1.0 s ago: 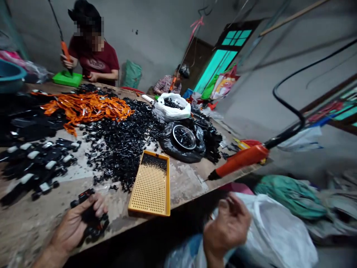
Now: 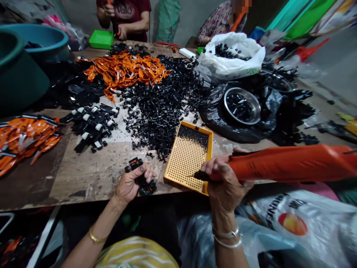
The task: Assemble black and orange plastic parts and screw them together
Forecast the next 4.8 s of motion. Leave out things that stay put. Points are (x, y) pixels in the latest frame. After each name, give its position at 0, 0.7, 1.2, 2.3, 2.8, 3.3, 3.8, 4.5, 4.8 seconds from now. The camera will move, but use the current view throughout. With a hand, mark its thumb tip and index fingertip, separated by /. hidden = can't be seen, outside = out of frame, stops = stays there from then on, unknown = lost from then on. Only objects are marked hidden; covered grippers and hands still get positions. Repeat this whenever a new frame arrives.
orange electric screwdriver: (282, 165) (233, 153) (232, 153) (168, 171) (175, 180) (246, 164) (236, 159) (229, 161) (211, 178)
left hand: (147, 165)/(147, 175) (147, 161)/(145, 169) (147, 157)/(147, 162) (144, 157)/(150, 163) (146, 158)/(151, 165) (147, 157)/(146, 162) stops
right hand: (219, 163)/(235, 153) (195, 153)/(208, 145) (195, 152)/(207, 146) (165, 166)/(165, 173) (155, 173)/(158, 177) (205, 155)/(214, 149) (194, 152)/(196, 157) (195, 153)/(206, 147) (198, 170)/(215, 157)

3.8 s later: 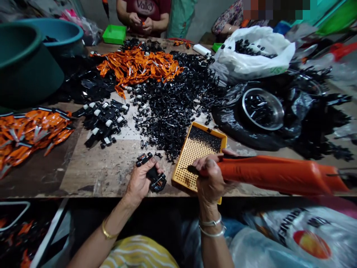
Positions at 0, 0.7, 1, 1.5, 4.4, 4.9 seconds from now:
orange electric screwdriver: (271, 173) (267, 174) (259, 196) (238, 199) hidden hidden
left hand: (158, 158)/(156, 163) (156, 158)/(155, 164) (156, 158)/(155, 163) (157, 159)/(157, 164) (136, 114)/(141, 117) (132, 116)/(135, 116)
right hand: (211, 157)/(210, 163) (212, 158)/(224, 152) (217, 179)/(239, 167) (193, 184)/(204, 176) unknown

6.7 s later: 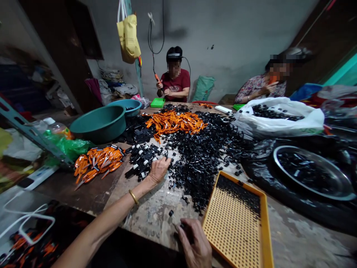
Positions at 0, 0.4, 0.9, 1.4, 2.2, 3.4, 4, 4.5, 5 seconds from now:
black plastic car frame: hidden (166, 177) (161, 205) (155, 212) (157, 212) (156, 214) (154, 201) (156, 209) (153, 221)
small axle with black wheels: (175, 222) (175, 222) (171, 219) (162, 213) (161, 225) hidden (173, 216) (174, 219) (161, 219)
left hand: (165, 163)/(171, 163) (165, 175)/(170, 172) (155, 223)/(158, 202) (151, 229)/(162, 198) (159, 206)/(160, 205) (155, 234)/(164, 224) (153, 220)/(155, 195) (148, 209)/(153, 210) (151, 219)/(154, 222)
right hand: (182, 228)/(180, 223) (182, 229)/(183, 224) (167, 219)/(172, 216) (157, 222)/(162, 219) (154, 230)/(159, 222) (162, 226)/(156, 213) (167, 223)/(171, 214) (171, 228)/(174, 211) (157, 231)/(160, 207)

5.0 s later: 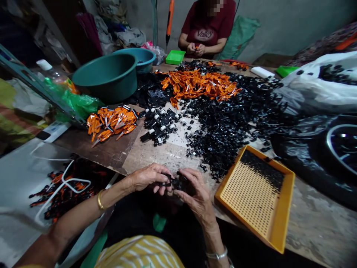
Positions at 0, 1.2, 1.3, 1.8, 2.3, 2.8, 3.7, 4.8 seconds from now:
black plastic car frame: (173, 182) (165, 170) (165, 170) (168, 173) (169, 176) (167, 177) (167, 178) (175, 176)
small axle with black wheels: (181, 181) (185, 175) (184, 176) (186, 175) (176, 177) (170, 177) (170, 178) hidden
left hand: (172, 180)/(173, 183) (165, 171)/(162, 175) (164, 171)/(161, 175) (166, 173)/(163, 177) (163, 177)/(164, 176) (161, 179)/(163, 178) (161, 181)/(161, 183) (168, 185)/(171, 186)
right hand: (177, 190)/(181, 171) (183, 177)/(187, 169) (186, 179)/(188, 170) (186, 177)/(185, 170) (180, 182)/(179, 172) (170, 181)/(167, 171) (172, 182)/(174, 173) (181, 173)/(175, 182)

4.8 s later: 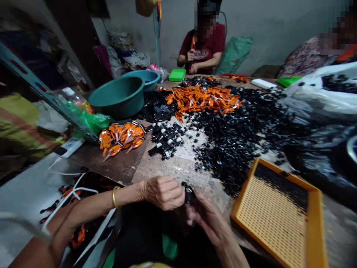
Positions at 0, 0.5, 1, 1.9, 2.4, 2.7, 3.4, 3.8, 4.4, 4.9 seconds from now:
black plastic car frame: (187, 194) (197, 197) (196, 192) (196, 181) (197, 180) (195, 180) (194, 180) (193, 180) (190, 179) (190, 183)
left hand: (181, 203)/(184, 204) (179, 197)/(186, 193) (142, 134)/(143, 133) (175, 178)/(176, 169) (177, 176)/(178, 169) (177, 177)/(178, 169) (178, 179)/(177, 171) (179, 182)/(178, 173) (181, 182)/(172, 178) (181, 185)/(170, 179)
right hand: (194, 190)/(187, 200) (193, 198)/(196, 198) unknown

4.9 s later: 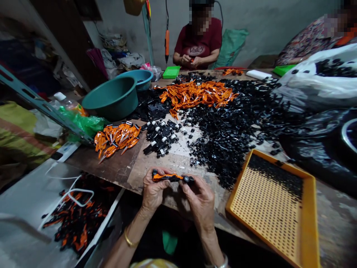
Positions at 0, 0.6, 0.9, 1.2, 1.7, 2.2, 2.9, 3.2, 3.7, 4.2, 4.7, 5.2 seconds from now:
black plastic car frame: (181, 179) (183, 179) (184, 179) (179, 182) (159, 180) (144, 179) (148, 183) (157, 185) hidden hidden hidden hidden
orange toy car body shell: (167, 176) (169, 172) (169, 172) (167, 175) (147, 170) (131, 169) (137, 169) (148, 172) (155, 172) stops
black wheeled car chassis: hidden hidden hidden hidden hidden hidden (173, 175) (178, 175) (164, 178) (160, 179) stops
left hand: (171, 181)/(161, 176) (174, 175)/(166, 165) (175, 176)/(170, 164) (171, 181)/(175, 169) (146, 171)/(149, 163) (131, 170)/(136, 163) (137, 171)/(142, 164) (147, 175)/(151, 167) (160, 180)/(163, 168) (159, 182)/(163, 172) (158, 179)/(162, 171) (161, 180)/(165, 174)
right hand: (183, 182)/(183, 178) (181, 181)/(182, 183) (181, 180)/(184, 185) (179, 180)/(180, 186) (163, 176)/(163, 183) (144, 150)/(141, 151) (174, 179)/(174, 173) (175, 179)/(176, 170) (164, 185)/(163, 173) (164, 188)/(161, 176) stops

